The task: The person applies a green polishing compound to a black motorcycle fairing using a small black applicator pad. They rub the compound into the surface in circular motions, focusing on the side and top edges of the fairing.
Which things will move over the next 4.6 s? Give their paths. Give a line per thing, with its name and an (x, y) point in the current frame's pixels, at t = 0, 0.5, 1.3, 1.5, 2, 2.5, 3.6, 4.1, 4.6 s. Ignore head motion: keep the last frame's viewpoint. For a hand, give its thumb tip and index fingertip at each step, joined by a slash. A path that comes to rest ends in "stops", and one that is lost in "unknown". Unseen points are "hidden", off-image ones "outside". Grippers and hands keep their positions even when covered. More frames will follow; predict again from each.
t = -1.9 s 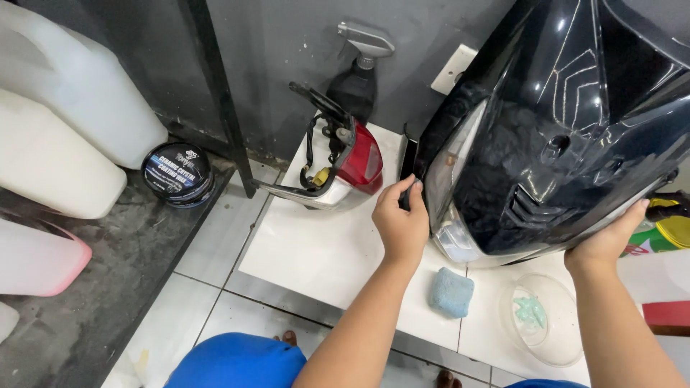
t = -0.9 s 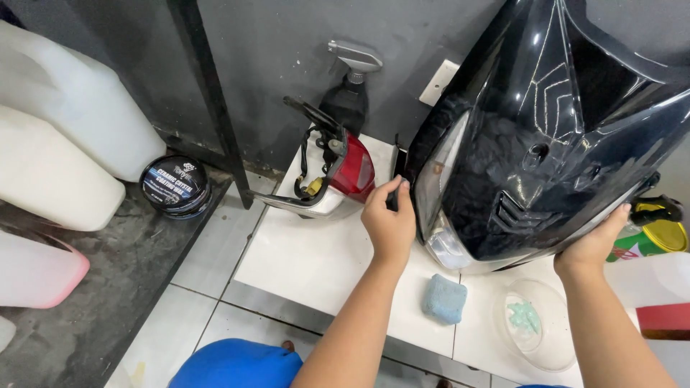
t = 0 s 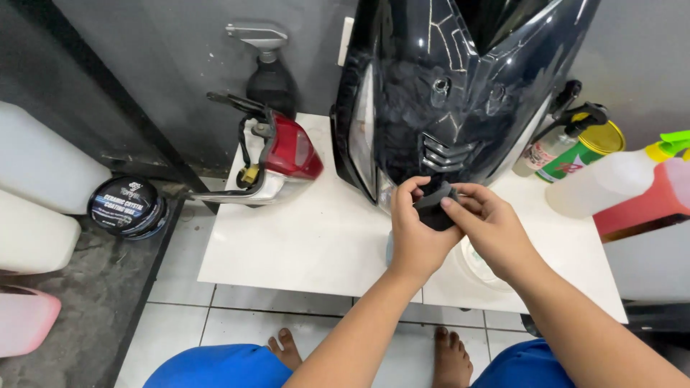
black round applicator pad: (434, 206) (487, 237) (521, 250) (522, 248) (524, 239) (518, 252) (508, 257) (502, 258) (515, 247)
left hand: (468, 218)/(426, 183) (479, 219)/(474, 210) (519, 229)/(513, 220) (526, 234)/(499, 208) (505, 237)/(489, 219) (462, 254)/(443, 244) (489, 289)/(472, 266) (484, 282)/(473, 265) (484, 282)/(474, 264)
right hand: (440, 201)/(445, 187) (498, 226)/(496, 218) (530, 228)/(517, 220) (531, 226)/(522, 215) (512, 235)/(517, 214) (513, 254)/(503, 241) (503, 258)/(500, 248) (499, 261)/(495, 251) (511, 248)/(506, 243)

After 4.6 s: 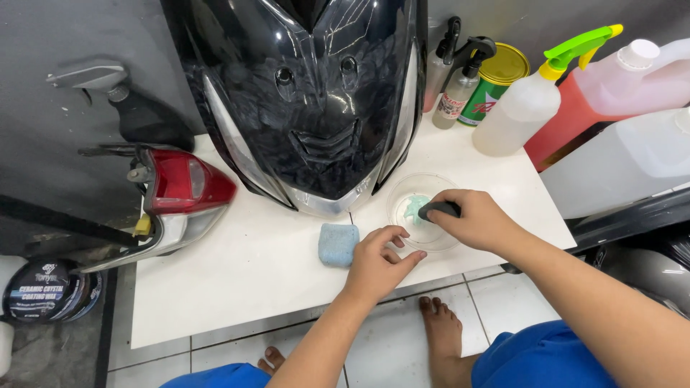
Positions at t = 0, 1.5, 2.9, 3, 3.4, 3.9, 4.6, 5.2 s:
black round applicator pad: (439, 210) (444, 93) (435, 84) (438, 84) (436, 82) (434, 70) (432, 62) (434, 62)
left hand: (417, 255)/(406, 238) (294, 125)/(228, 72) outside outside outside outside outside outside
right hand: (433, 213)/(432, 207) (433, 88)/(438, 76) (428, 73)/(425, 67) (430, 75)/(428, 69) (429, 71)/(426, 65) (429, 59)/(427, 54) (428, 53)/(426, 47) (432, 48)/(430, 45)

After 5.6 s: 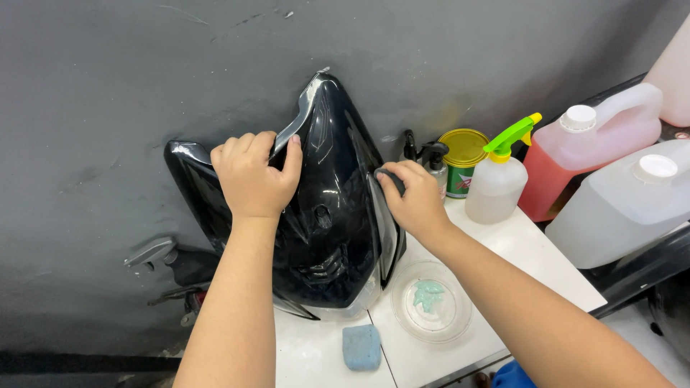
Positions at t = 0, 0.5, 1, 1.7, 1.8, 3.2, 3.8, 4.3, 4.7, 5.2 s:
black round applicator pad: (390, 180) (385, 178) (392, 168) (382, 176) (381, 174) (390, 167) (387, 163) (385, 172) (383, 173) (391, 162)
right hand: (381, 173)/(380, 167) (374, 170)/(375, 165) (381, 161)/(383, 155) (372, 166)/(372, 161) (369, 166)/(368, 160) (386, 159)/(383, 154) (379, 155)/(378, 151) (376, 164)/(375, 158) (371, 165)/(370, 159) (380, 154)/(381, 150)

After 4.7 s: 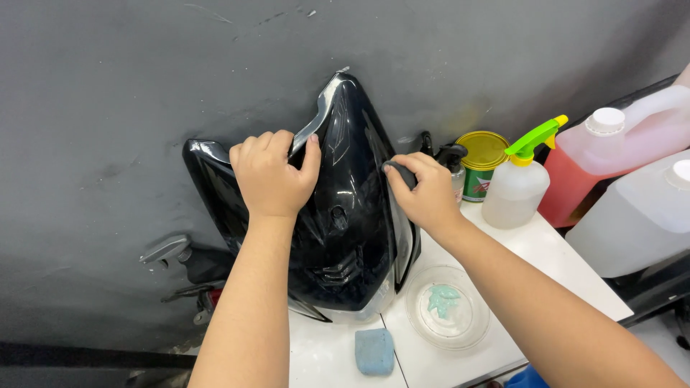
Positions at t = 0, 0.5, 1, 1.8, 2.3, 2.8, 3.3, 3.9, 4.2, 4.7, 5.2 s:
black round applicator pad: (401, 174) (409, 163) (409, 173) (411, 174) (412, 163) (403, 179) (409, 176) (410, 169) (412, 164) (414, 163) (409, 170)
right hand: (389, 166)/(387, 160) (398, 155)/(399, 150) (399, 165)/(398, 159) (401, 165)/(400, 159) (401, 158)/(403, 152) (394, 170)/(392, 165) (399, 169)/(399, 163) (398, 162)/(399, 156) (404, 160)/(402, 154) (407, 158)/(403, 154) (400, 163)/(395, 157)

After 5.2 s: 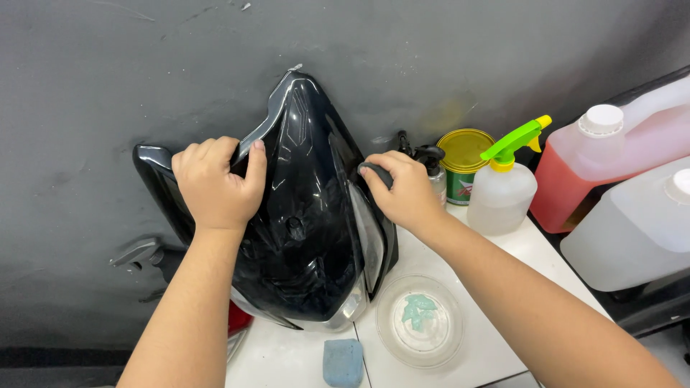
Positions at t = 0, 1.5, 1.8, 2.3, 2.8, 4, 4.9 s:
black round applicator pad: (376, 175) (385, 183) (389, 183) (384, 191) (385, 201) (393, 182) (383, 179)
right hand: (366, 167)/(363, 159) (376, 178)/(373, 170) (379, 177)/(378, 169) (373, 184)/(371, 179) (372, 193)/(371, 188) (380, 176)/(381, 169) (373, 173)/(371, 166)

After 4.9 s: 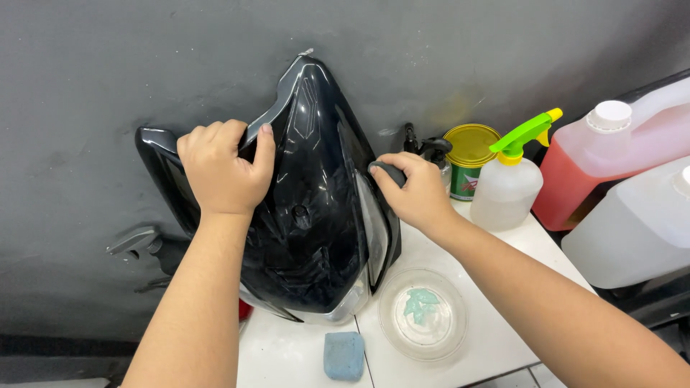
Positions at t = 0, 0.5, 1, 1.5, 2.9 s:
black round applicator pad: (388, 172) (403, 181) (402, 188) (406, 185) (401, 193)
left hand: (262, 126)/(248, 144) (264, 125)/(249, 142) (264, 126)/(250, 143) (263, 126)/(250, 141) (259, 127)/(242, 157)
right hand: (379, 166)/(376, 159) (392, 175)/(390, 168) (388, 190)/(384, 180) (391, 186)/(390, 179) (387, 195)/(384, 190)

